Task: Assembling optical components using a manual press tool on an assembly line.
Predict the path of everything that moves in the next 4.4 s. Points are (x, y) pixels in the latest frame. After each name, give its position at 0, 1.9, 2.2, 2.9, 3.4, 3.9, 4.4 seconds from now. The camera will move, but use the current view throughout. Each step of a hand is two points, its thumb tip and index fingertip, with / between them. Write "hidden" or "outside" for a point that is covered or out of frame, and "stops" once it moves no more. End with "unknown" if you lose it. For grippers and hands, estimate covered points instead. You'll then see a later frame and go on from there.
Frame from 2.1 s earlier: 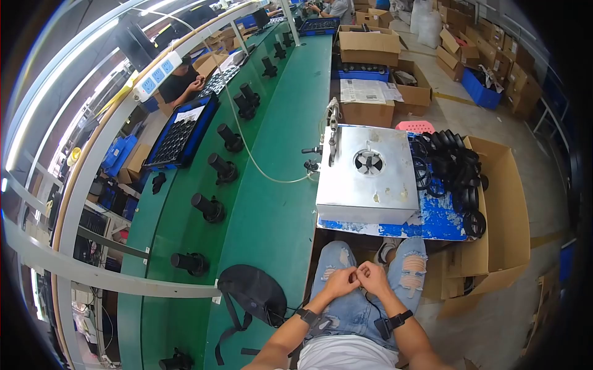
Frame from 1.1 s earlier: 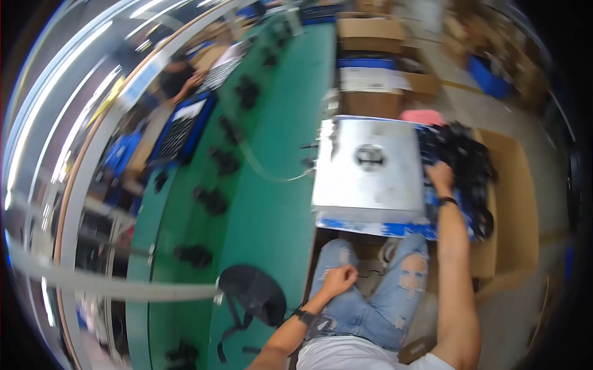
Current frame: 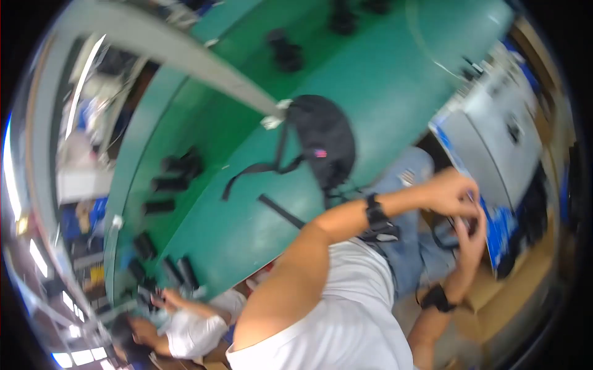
black plastic ring clamp: (457, 228) (528, 139) (520, 134) (521, 135) (523, 132) (523, 131) (530, 134)
left hand: (473, 209)/(473, 198) (509, 132)/(516, 121) (506, 125)/(511, 113) (506, 127)/(510, 111) (505, 135)/(510, 112) (507, 123)/(509, 108) (466, 51)/(452, 44)
right hand: (467, 221)/(473, 204) (514, 142)/(523, 133) (512, 138)/(518, 130) (517, 141)/(520, 135) (511, 141)/(518, 134) (503, 135)/(517, 129) (501, 138)/(523, 132)

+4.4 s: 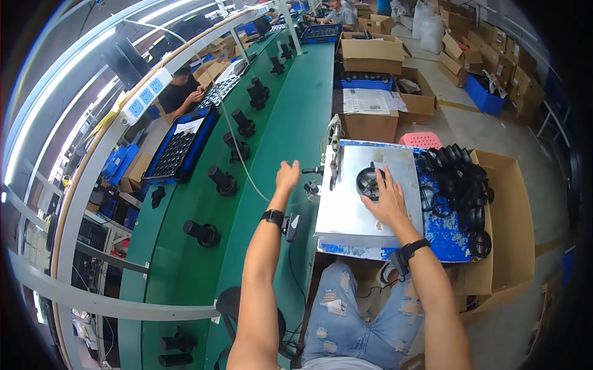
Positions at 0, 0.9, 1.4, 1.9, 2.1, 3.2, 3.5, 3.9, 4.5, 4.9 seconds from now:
black perforated cylinder housing: (175, 360) (175, 360) (175, 360) (175, 360) (175, 360) (289, 339) (339, 299) (327, 192) (347, 168) (350, 173)
left hand: (298, 162)/(288, 165) (374, 203)/(372, 192) (380, 202)/(371, 196) (348, 273)/(349, 262) (193, 335)/(190, 333) (334, 267)/(329, 243) (356, 268)/(387, 281) (357, 282)/(357, 281) (345, 288)/(349, 286) (334, 263)/(338, 262)
right hand: (366, 199)/(380, 170) (379, 178)/(381, 172) (385, 177)/(386, 171) (416, 151)/(413, 157) (415, 154)/(416, 160) (399, 252)/(361, 243) (436, 262)/(415, 220) (386, 169)/(384, 145) (368, 161)/(377, 154) (370, 166)/(380, 159)

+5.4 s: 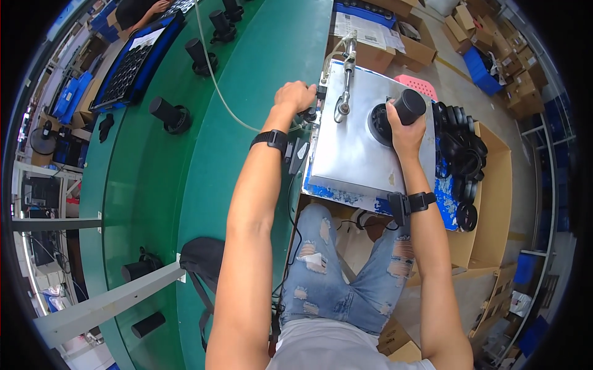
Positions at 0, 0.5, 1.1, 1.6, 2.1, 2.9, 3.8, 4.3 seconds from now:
black plastic ring clamp: (385, 125) (245, 149) (169, 171) (169, 182) (169, 154) stops
black plastic ring clamp: hidden hidden (435, 157) (425, 155) (414, 234) (391, 281) (393, 130) (388, 124)
black perforated cylinder housing: (402, 112) (243, 134) (157, 161) (161, 175) (157, 149) stops
left hand: (315, 88)/(306, 92) (294, 60)/(275, 9) (162, 159)/(144, 160) (181, 184)/(162, 169) (396, 237)/(396, 218) (392, 254)/(382, 251) (381, 126)/(382, 108) (379, 123)/(371, 97)

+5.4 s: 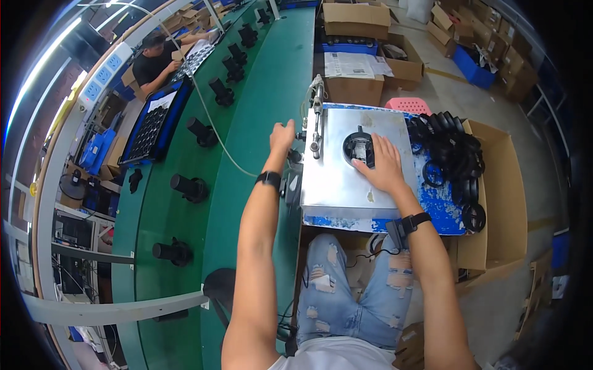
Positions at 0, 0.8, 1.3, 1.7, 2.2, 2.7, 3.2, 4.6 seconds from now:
black perforated cylinder housing: (171, 315) (171, 315) (171, 315) (171, 315) (183, 287) (204, 245) (404, 219) (363, 132)
left hand: (290, 118)/(283, 124) (376, 170)/(365, 165) (224, 216)/(218, 206) (161, 257)/(149, 257) (174, 282)/(170, 288) (192, 251)/(188, 232) (377, 247)/(370, 213) (364, 271)/(364, 266)
right hand: (358, 162)/(377, 134) (379, 142)/(379, 136) (400, 132)/(402, 138) (388, 135)/(393, 138) (388, 145)/(392, 149) (399, 167)/(392, 169) (420, 204)/(403, 186) (359, 132)/(363, 123)

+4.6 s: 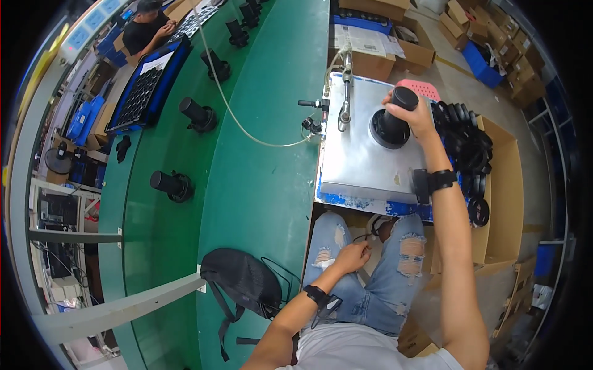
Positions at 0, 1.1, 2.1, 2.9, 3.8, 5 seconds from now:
black plastic ring clamp: (389, 129) (389, 129) (176, 237) (193, 243) stops
black plastic ring clamp: (446, 164) (446, 164) (446, 164) (446, 164) (434, 183) (396, 268)
black perforated cylinder housing: (399, 110) (400, 111) (155, 259) (175, 242) stops
left hand: (367, 253)/(367, 248) (300, 106)/(296, 108) (180, 204)/(163, 211) (218, 217)/(197, 211) (284, 227)/(269, 209) (384, 266)/(386, 241)
right hand: (385, 109)/(389, 100) (386, 112)/(389, 108) (379, 220)/(377, 216) (404, 220)/(404, 219) (430, 199)/(433, 194) (423, 256)/(395, 250)

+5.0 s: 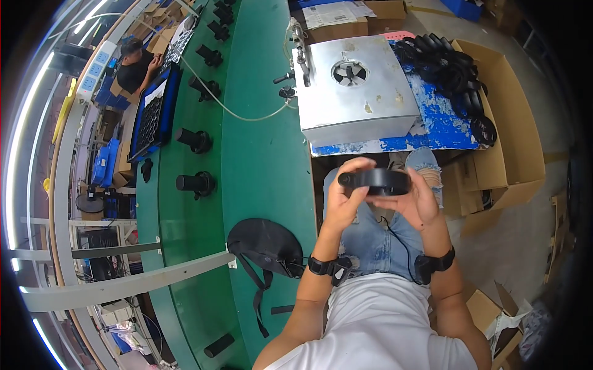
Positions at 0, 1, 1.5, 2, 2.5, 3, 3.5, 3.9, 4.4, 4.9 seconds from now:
black plastic ring clamp: (378, 181) (386, 213) (387, 196) (382, 186) (367, 113) (353, 74) stops
left hand: (368, 184)/(364, 161) (380, 198)/(382, 187) (384, 197)/(377, 185) (383, 187)/(373, 171) (364, 116)/(356, 95) (344, 76)/(337, 64) (342, 73)/(340, 59) (341, 76)/(334, 64) (342, 81)/(337, 62) (344, 82)/(333, 61)
right hand: (409, 168)/(380, 171) (386, 217)/(385, 197) (390, 199)/(391, 184) (384, 190)/(387, 178) (363, 116)/(369, 107) (354, 77)/(357, 67) (351, 83)/(361, 60) (352, 98)/(359, 62) (344, 92)/(364, 62) (347, 94)/(360, 58)

